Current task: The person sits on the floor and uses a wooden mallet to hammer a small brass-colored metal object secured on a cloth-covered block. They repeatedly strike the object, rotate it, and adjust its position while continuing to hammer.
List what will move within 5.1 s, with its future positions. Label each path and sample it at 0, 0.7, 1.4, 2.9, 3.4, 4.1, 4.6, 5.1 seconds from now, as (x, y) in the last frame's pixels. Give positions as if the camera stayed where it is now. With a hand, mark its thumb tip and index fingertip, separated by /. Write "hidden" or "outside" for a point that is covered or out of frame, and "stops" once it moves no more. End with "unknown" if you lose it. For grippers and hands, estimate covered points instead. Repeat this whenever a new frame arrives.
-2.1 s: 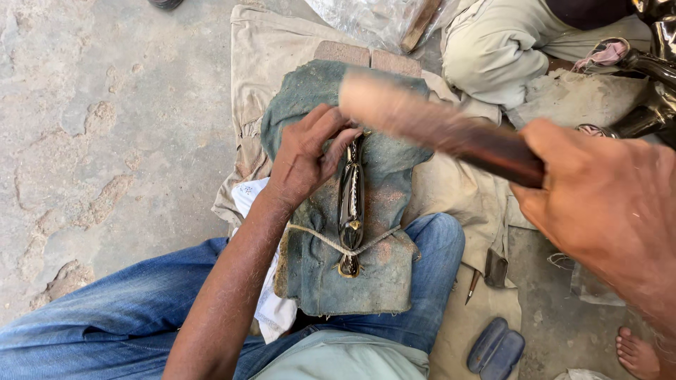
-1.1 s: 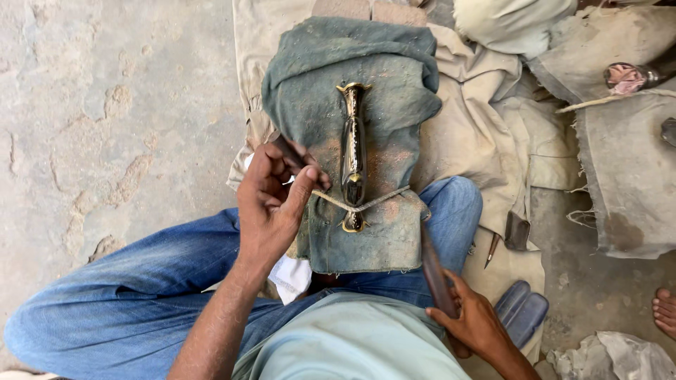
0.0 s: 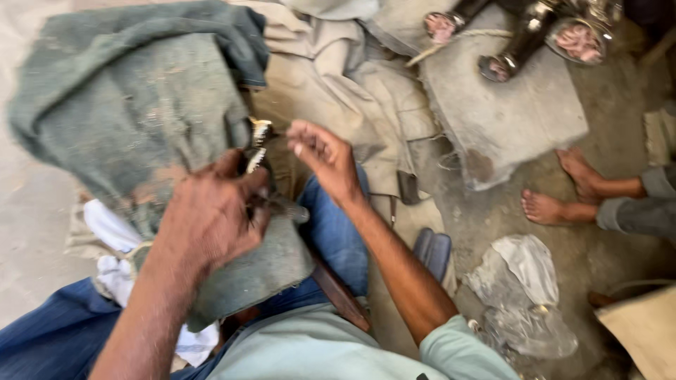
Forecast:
wooden mallet stick: (336, 290) (338, 271) (346, 247) (335, 153) (287, 217) (288, 203) (310, 204) (263, 209)
engraved brass piece: (257, 164) (271, 151) (270, 140) (224, 154) (214, 141) stops
small steel chisel: (283, 208) (281, 189) (279, 176) (250, 139) (255, 148) (261, 159) hidden hidden
left hand: (259, 213)/(257, 190) (277, 194)/(275, 171) (279, 179)/(282, 155) (259, 167)/(242, 128) (263, 186)/(261, 155) (263, 172)/(256, 143) (265, 168)/(266, 143) (253, 170)/(247, 142)
right hand: (299, 148)/(297, 124) (331, 285)/(325, 231) (360, 272)/(355, 242) (420, 185)/(433, 147) (418, 184)/(422, 158) (416, 175)/(431, 148) (421, 178)/(431, 156) (415, 163)/(420, 137)

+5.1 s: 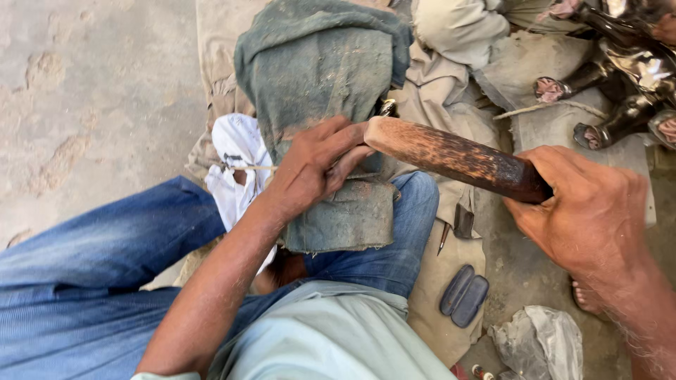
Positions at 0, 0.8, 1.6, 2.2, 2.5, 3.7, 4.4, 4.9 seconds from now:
wooden mallet stick: (462, 160) (549, 130) (572, 104) (582, 168) (565, 142) (458, 126) (535, 123) (564, 102)
small steel chisel: hidden (357, 122) (369, 126) (379, 136) (346, 100) (366, 127) (380, 129) (366, 132)
left hand: (370, 150)/(379, 125) (357, 145)/(359, 106) (363, 147)/(367, 113) (367, 151)/(379, 124) (349, 135)/(346, 100) (359, 142)/(371, 106) (365, 148)/(377, 120) (355, 150)/(365, 122)
right hand: (510, 186)/(527, 165) (490, 201)/(506, 178) (510, 151)/(517, 121) (507, 166)/(516, 161) (483, 180)/(502, 164) (491, 159)/(506, 146) (483, 156)/(501, 153) (494, 150)/(511, 149)

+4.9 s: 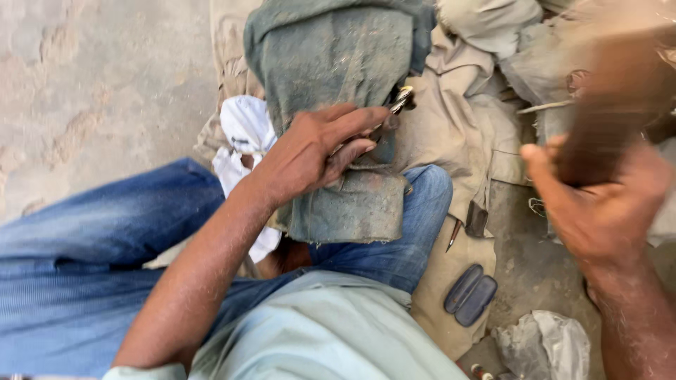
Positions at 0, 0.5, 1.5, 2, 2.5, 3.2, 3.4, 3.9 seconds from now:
wooden mallet stick: (613, 100) (539, 126) (480, 143) (449, 139) (451, 152) (448, 153) (533, 135) (598, 116)
small steel chisel: (384, 126) (387, 128) hidden hidden hidden hidden (358, 154) (358, 145)
left hand: (372, 144)/(383, 115) (374, 145)/(387, 118) (377, 147)/(391, 119) (361, 149)/(365, 125) (351, 157)/(356, 140) (354, 155)/(355, 140) (352, 162)/(358, 145) (350, 158)/(355, 140)
right hand: (525, 151)/(543, 150) (511, 154)/(532, 149) (524, 171)/(545, 155) (504, 153)/(522, 143) (506, 161)/(523, 141) (509, 172)/(519, 154) (505, 161)/(524, 147) (504, 167)/(520, 161)

